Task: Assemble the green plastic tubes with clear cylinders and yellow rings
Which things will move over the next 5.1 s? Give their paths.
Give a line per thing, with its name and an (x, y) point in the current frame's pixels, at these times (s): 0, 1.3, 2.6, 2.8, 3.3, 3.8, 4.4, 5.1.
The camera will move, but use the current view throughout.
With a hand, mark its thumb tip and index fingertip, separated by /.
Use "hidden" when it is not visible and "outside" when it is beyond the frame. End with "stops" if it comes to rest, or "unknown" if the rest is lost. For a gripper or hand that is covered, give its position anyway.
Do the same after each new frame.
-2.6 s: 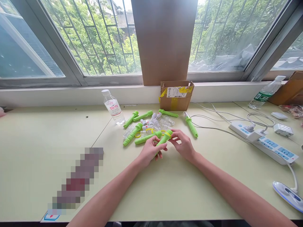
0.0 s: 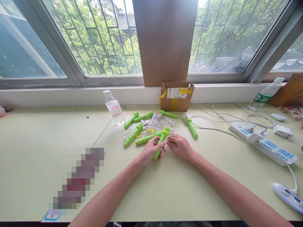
green plastic tube with yellow ring: (161, 143) (161, 143) (160, 142) (158, 138) (147, 133) (147, 133) (147, 132) (151, 134)
small white cylindrical insert: (146, 128) (146, 128) (146, 128) (146, 128) hidden hidden (152, 123) (187, 122)
left hand: (167, 142)/(165, 142) (165, 140)/(164, 142) (164, 139)/(163, 141) (163, 138)/(159, 140) (155, 133)/(150, 136) (154, 133)/(150, 136) (155, 133)/(151, 136) (158, 135)/(154, 138)
right hand: (168, 142)/(169, 146) (186, 124)/(180, 130) (181, 127)/(178, 129) (174, 132)/(172, 133) (159, 132)/(156, 132) (154, 129)/(150, 127) (155, 123)/(151, 123) (191, 126)/(191, 123)

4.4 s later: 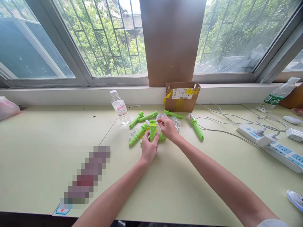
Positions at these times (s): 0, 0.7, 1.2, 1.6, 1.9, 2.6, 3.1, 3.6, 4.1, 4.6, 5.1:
green plastic tube with yellow ring: (152, 132) (156, 134) (168, 140) (171, 143) (170, 143) (169, 143) (168, 142) (169, 143) (171, 145) stops
small white cylindrical insert: (158, 123) (193, 123) (188, 132) (188, 135) (187, 137) (186, 138) (184, 137) (186, 138) (187, 142) (186, 142) (185, 144)
left hand: (161, 133)/(156, 136) (164, 135)/(159, 138) (172, 144)/(169, 144) (172, 148)/(170, 145) (170, 148)/(169, 144) (169, 147)/(167, 143) (168, 146)/(166, 142) (169, 147)/(167, 143) (169, 148)/(168, 145) (169, 148)/(168, 144) (164, 145)/(168, 147)
right hand: (160, 123)/(156, 123) (197, 127)/(197, 124) (196, 129)/(191, 130) (194, 131)/(189, 133) (193, 132)/(189, 133) (191, 135)/(188, 134) (190, 137)/(188, 132) (190, 138)/(187, 134) (189, 137)/(186, 140) (187, 139)/(185, 137) (186, 139)/(183, 142)

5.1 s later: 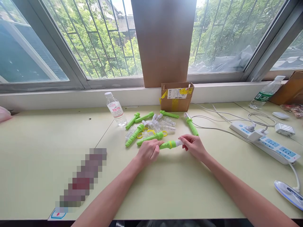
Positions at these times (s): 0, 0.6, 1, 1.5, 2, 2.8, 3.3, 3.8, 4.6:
green plastic tube with yellow ring: (166, 146) (168, 147) (162, 139) (160, 139) (161, 138) (164, 146) (163, 148) stops
small white cylindrical insert: (179, 143) (183, 142) (170, 127) (162, 125) (166, 124) (176, 142) (176, 146) (177, 147) hidden
clear plastic cylinder: (169, 131) (169, 131) (169, 131) (169, 131) (173, 136) (181, 141) (180, 146) (179, 147) (179, 149)
left hand: (159, 144)/(164, 146) (171, 150)/(166, 148) (165, 142)/(162, 146) (166, 144)/(162, 140) (165, 143)/(162, 139) (163, 148)/(165, 146) (170, 153)/(165, 149) stops
right hand: (181, 138)/(179, 141) (186, 134)/(181, 137) (183, 135)/(179, 135) (174, 138)/(172, 132) (174, 139)/(172, 133) (184, 137)/(182, 135) (175, 149)/(173, 141) (175, 152)/(171, 144) (174, 153)/(174, 151)

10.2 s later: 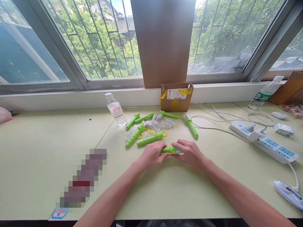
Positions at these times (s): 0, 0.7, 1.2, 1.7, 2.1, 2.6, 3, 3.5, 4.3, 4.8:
left hand: (169, 154)/(167, 149) (169, 153)/(166, 152) (167, 153)/(166, 151) (168, 158)/(162, 162) (170, 155)/(161, 159) (170, 157)/(160, 155) (162, 157)/(157, 159) (155, 149)/(157, 152) (155, 150)/(158, 152) (161, 151)/(159, 153)
right hand: (172, 153)/(173, 148) (172, 156)/(174, 152) (172, 154)/(171, 148) (172, 154)/(169, 150) (172, 158)/(171, 150) (170, 157)/(173, 153) (173, 152)/(169, 149) (169, 157)/(175, 155) (169, 156)/(175, 156) (175, 148)/(170, 146)

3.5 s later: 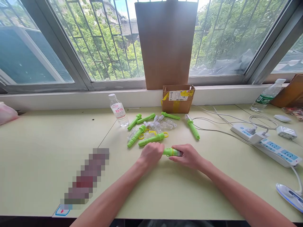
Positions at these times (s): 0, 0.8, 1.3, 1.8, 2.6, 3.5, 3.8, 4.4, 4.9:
left hand: (156, 150)/(159, 152) (157, 150)/(159, 152) (162, 152)/(160, 154) (158, 153)/(159, 154) (161, 158)/(159, 160) (160, 158)/(158, 160) (160, 155)/(159, 156) (163, 160)/(161, 162) (162, 153)/(162, 155)
right hand: (170, 158)/(176, 156) (170, 157)/(177, 157) (177, 149)/(171, 147) (171, 157)/(176, 154) (172, 158)/(174, 151) (171, 158)/(173, 150) (172, 158)/(177, 152) (178, 146)/(177, 148) (184, 150)/(181, 150)

